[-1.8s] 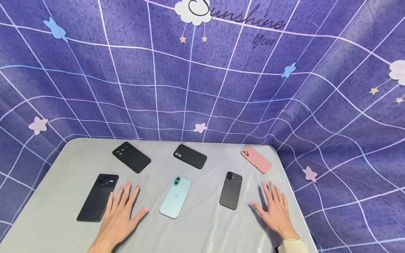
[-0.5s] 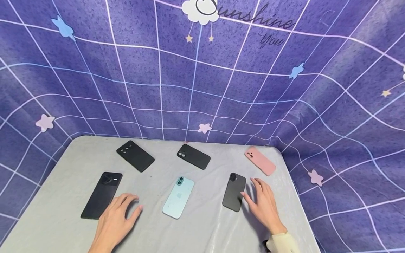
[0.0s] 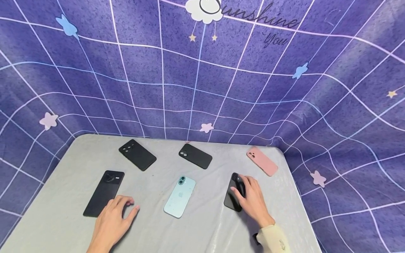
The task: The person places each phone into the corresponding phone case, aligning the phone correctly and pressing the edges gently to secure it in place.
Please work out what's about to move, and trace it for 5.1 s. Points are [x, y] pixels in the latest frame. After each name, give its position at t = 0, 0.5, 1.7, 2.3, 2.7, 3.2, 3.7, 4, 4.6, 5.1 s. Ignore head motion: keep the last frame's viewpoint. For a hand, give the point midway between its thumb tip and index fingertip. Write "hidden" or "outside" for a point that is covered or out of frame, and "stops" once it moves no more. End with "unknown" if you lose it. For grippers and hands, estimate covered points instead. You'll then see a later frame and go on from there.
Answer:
left hand: [132, 205] [121, 207] [99, 199] [92, 192] [91, 190] [92, 189] [94, 191] stops
right hand: [231, 181] [216, 176] [176, 164] [164, 157] [160, 155] [154, 154] [146, 156] stops

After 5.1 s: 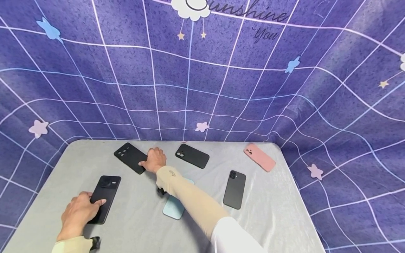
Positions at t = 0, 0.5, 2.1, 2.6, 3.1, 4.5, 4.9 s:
black phone with round camera module: [104, 198] [105, 199] [102, 204] [99, 204] [97, 204] [102, 200] [102, 198]
large black phone case: [132, 158] [132, 157] [135, 162] [133, 165] [133, 170] [118, 185] [117, 186]
right hand: [140, 160] [139, 160] [142, 164] [140, 167] [140, 172] [127, 189] [126, 192]

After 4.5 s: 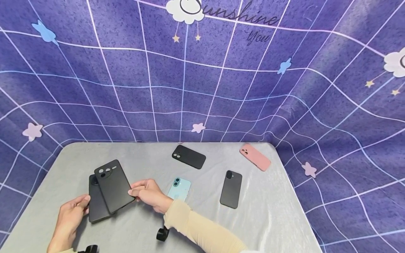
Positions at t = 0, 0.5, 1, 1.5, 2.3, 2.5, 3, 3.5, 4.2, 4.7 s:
black phone with round camera module: [99, 202] [98, 200] [99, 202] [109, 195] [110, 194] [111, 194] [111, 194] [111, 194] [110, 193] [108, 191]
left hand: [83, 195] [88, 194] [92, 193] [93, 194] [94, 194] [94, 194] [94, 191] [102, 191] stops
right hand: [124, 191] [122, 194] [120, 195] [117, 196] [117, 195] [115, 196] stops

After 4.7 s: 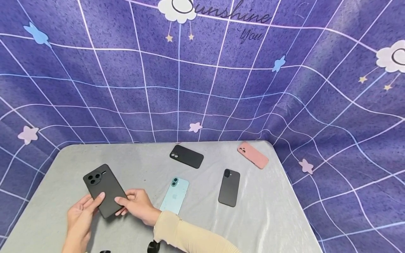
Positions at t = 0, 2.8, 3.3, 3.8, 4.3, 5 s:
black phone with round camera module: [106, 192] [102, 204] [100, 200] [103, 198] [103, 199] [101, 206]
large black phone case: [106, 190] [102, 203] [100, 199] [103, 197] [103, 198] [101, 205]

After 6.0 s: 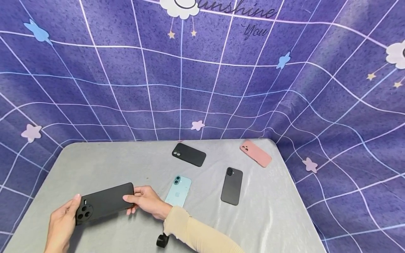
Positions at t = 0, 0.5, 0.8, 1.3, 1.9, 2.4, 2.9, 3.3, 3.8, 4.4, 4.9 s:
left hand: [80, 195] [82, 195] [81, 196] [81, 196] [82, 199] [83, 198] [80, 195] [80, 199] [81, 208] stops

